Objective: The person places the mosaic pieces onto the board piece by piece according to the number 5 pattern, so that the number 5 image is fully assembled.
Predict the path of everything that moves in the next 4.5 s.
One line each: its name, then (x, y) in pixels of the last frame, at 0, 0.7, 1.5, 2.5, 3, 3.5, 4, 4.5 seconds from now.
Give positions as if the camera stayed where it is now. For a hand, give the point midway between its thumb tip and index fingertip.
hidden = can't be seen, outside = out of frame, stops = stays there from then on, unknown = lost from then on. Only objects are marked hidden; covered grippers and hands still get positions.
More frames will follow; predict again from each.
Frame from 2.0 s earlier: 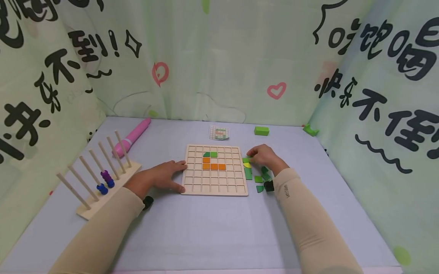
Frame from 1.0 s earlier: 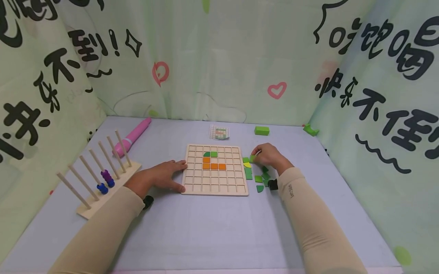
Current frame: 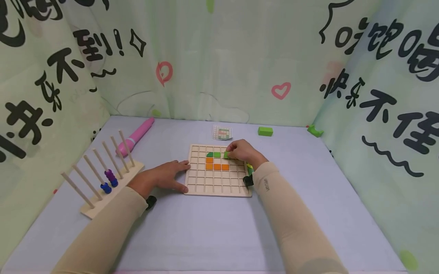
light green square tile: (249, 161) (249, 161) (249, 161) (249, 161) (250, 161) (251, 161) (248, 158) (236, 154)
right hand: (233, 154) (230, 152) (234, 152) (253, 158) (256, 161) (257, 161) (254, 156) (243, 152)

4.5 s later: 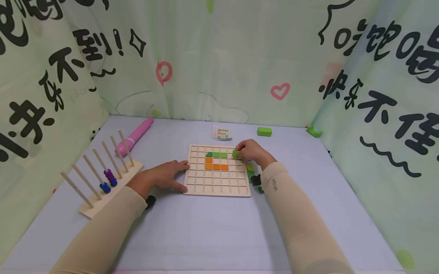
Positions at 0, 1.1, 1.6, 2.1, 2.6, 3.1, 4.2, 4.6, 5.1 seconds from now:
yellow quarter-circle tile: (250, 167) (250, 167) (250, 167) (250, 167) (250, 167) (249, 166) (246, 165) (237, 165) (231, 167)
right hand: (242, 152) (238, 153) (238, 153) (248, 158) (254, 165) (254, 166) (251, 166) (242, 165) (238, 165)

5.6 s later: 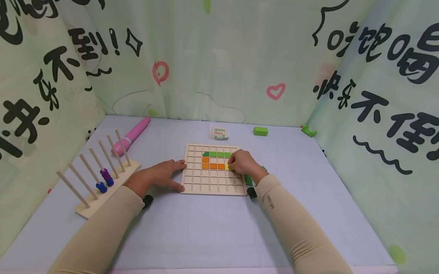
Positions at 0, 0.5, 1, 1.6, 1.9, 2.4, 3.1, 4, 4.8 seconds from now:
green square tile: (247, 174) (247, 174) (247, 174) (247, 174) (248, 174) (246, 171) (230, 172) stops
right hand: (235, 166) (239, 163) (251, 171) (253, 174) (253, 174) (252, 169) (236, 169) (236, 171) (244, 172)

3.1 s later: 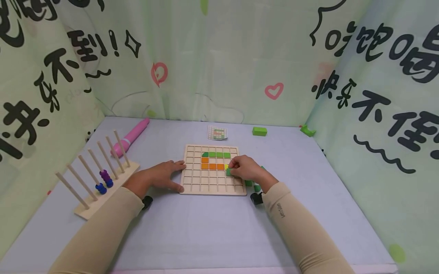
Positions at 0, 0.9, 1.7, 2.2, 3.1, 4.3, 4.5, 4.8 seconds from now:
green square tile: (248, 183) (248, 183) (248, 183) (247, 182) (248, 180) (231, 179) stops
right hand: (236, 169) (235, 171) (243, 172) (251, 179) (254, 181) (239, 177) (236, 177) (235, 178)

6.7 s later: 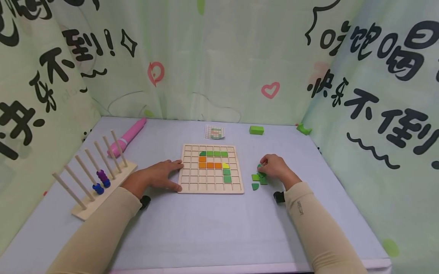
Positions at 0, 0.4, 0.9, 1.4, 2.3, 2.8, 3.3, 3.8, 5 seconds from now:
dark green quarter-circle tile: (260, 167) (258, 165) (254, 165) (242, 166) (227, 185) stops
right hand: (264, 166) (264, 166) (261, 165) (248, 166) (233, 183) (231, 184) (239, 176) (263, 170) (267, 173)

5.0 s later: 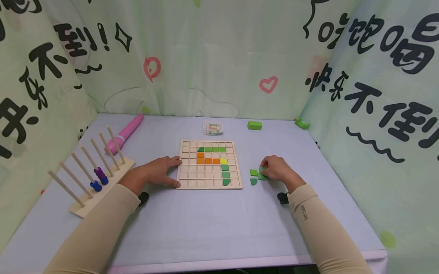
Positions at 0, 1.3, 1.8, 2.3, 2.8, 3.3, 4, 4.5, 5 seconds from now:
green square tile: (262, 170) (221, 179) (217, 182) stops
green square tile: (262, 177) (262, 177) (262, 177) (262, 177) hidden hidden (261, 177) (261, 176) (251, 175)
right hand: (266, 169) (229, 177) (225, 180) (224, 180) (229, 176) (247, 174) (267, 176) (267, 176) (257, 173)

